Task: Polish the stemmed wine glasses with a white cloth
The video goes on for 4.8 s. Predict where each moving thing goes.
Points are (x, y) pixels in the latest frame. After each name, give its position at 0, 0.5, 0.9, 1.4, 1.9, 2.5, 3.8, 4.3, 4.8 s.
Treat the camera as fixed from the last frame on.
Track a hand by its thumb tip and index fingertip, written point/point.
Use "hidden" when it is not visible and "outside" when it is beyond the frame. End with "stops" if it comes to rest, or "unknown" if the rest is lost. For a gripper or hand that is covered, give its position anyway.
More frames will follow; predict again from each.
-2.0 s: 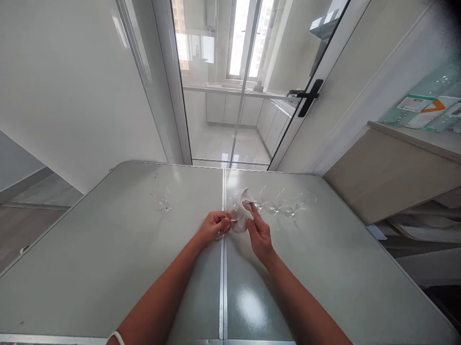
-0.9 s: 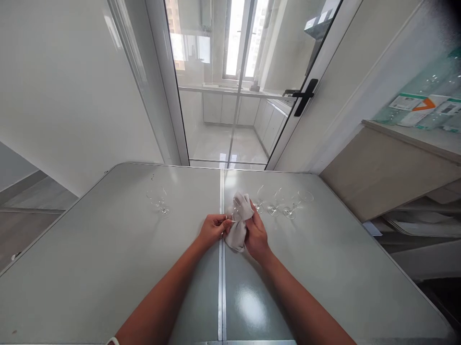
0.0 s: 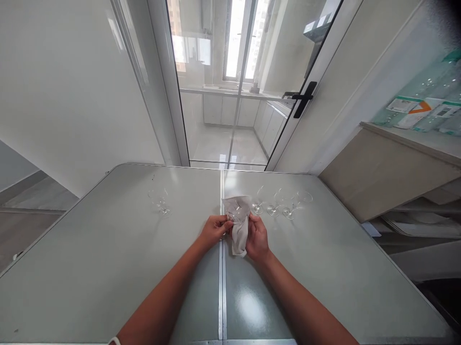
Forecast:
white cloth: (239, 228) (232, 232) (231, 232) (232, 237) (233, 238) (233, 229) (240, 216) (243, 215) (229, 243)
clear stemmed wine glass: (236, 213) (233, 211) (234, 214) (224, 214) (219, 213) (214, 211) (216, 212) (215, 210) (220, 213)
left hand: (233, 222)/(229, 233) (234, 223)/(231, 235) (231, 223)/(228, 213) (225, 214)/(228, 204) (217, 215)/(222, 203) (218, 213)/(219, 200) (224, 227)/(215, 204) (222, 220)/(214, 200) (213, 220)/(221, 204)
right hand: (248, 213)/(231, 212) (232, 223)/(232, 215) (232, 219)/(231, 220) (229, 226)/(227, 232) (231, 225)/(230, 232) (233, 218)/(233, 227) (240, 219)/(240, 216) (243, 219)/(242, 217) (227, 230)/(225, 232)

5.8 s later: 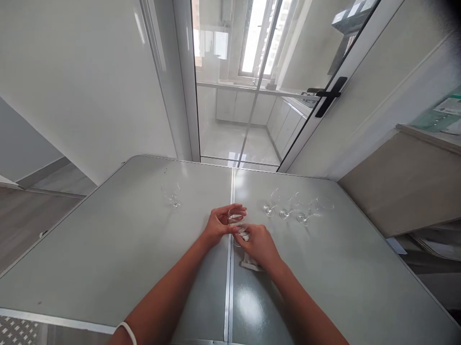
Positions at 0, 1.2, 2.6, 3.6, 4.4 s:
white cloth: (247, 255) (287, 262) (245, 211) hidden (243, 228)
clear stemmed wine glass: (236, 218) (279, 220) (276, 218) stops
clear stemmed wine glass: (173, 196) (173, 196) (233, 222) (238, 232) (239, 229)
left hand: (239, 233)/(240, 207) (194, 217)/(189, 212) (227, 233)/(227, 215) (232, 240)/(236, 225) (236, 241)/(236, 224)
right hand: (237, 234)/(236, 233) (270, 234)/(282, 237) (251, 220)/(254, 221) unknown

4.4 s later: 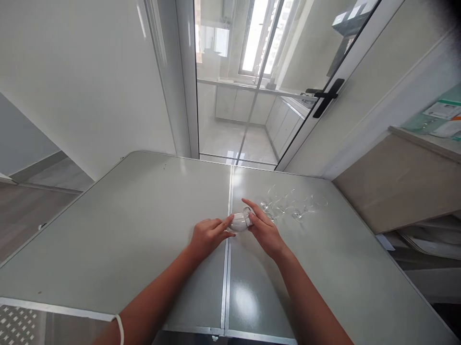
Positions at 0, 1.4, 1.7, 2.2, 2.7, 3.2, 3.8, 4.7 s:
white cloth: (241, 221) (245, 220) (248, 211) (245, 235) (248, 224) stops
clear stemmed wine glass: (237, 223) (239, 223) (232, 226) (221, 215) (234, 221) (234, 222) (235, 220) (240, 226)
left hand: (234, 234)/(234, 218) (237, 235)/(234, 222) (229, 222)/(239, 234) (214, 209)/(225, 209) (231, 222)/(234, 229) (234, 225)/(236, 235) (234, 227)/(236, 233) (238, 233)/(232, 247)
right hand: (251, 212)/(243, 201) (255, 212)/(247, 208) (263, 217)/(258, 210) (247, 221)/(250, 228) (256, 211)/(251, 214) (249, 213)/(238, 203) (251, 217)/(246, 208) (251, 230)/(240, 220)

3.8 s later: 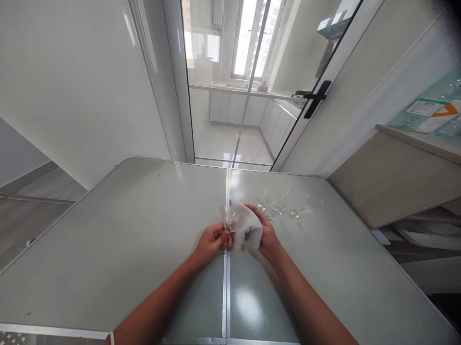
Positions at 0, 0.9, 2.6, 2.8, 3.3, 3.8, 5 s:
white cloth: (246, 228) (245, 228) (235, 242) (235, 240) (240, 230) (246, 217) (247, 221)
clear stemmed wine glass: (232, 224) (237, 231) (225, 227) (221, 225) (221, 227) (227, 236) (229, 241)
left hand: (231, 232)/(234, 238) (236, 237)/(230, 252) (220, 222)/(225, 212) (222, 226)/(222, 212) (226, 240)/(220, 215) (232, 249)/(223, 226) (233, 251)/(227, 232)
right hand: (248, 220)/(243, 211) (248, 234)/(237, 225) (230, 231)/(224, 244) (231, 228)/(227, 241) (237, 218)/(233, 216) (247, 212)/(244, 211) (237, 221)/(237, 224)

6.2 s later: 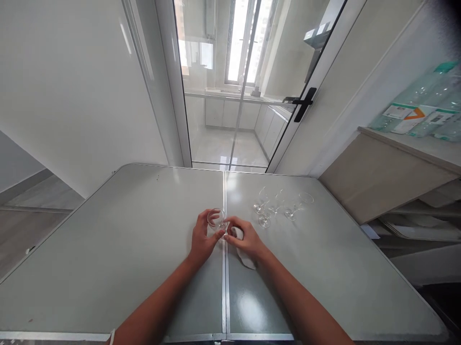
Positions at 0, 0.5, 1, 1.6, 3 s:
white cloth: (245, 255) (273, 254) (298, 253) (294, 248) (222, 238)
clear stemmed wine glass: (217, 223) (225, 228) (295, 215) (286, 213) (287, 217)
left hand: (223, 230)/(212, 212) (224, 245)/(218, 217) (218, 222)/(207, 235) (218, 220)/(208, 235) (223, 223)/(211, 237)
right hand: (228, 235)/(224, 224) (230, 234)/(226, 233) (289, 222)/(290, 233) (285, 218)/(285, 224) (219, 236)/(218, 238)

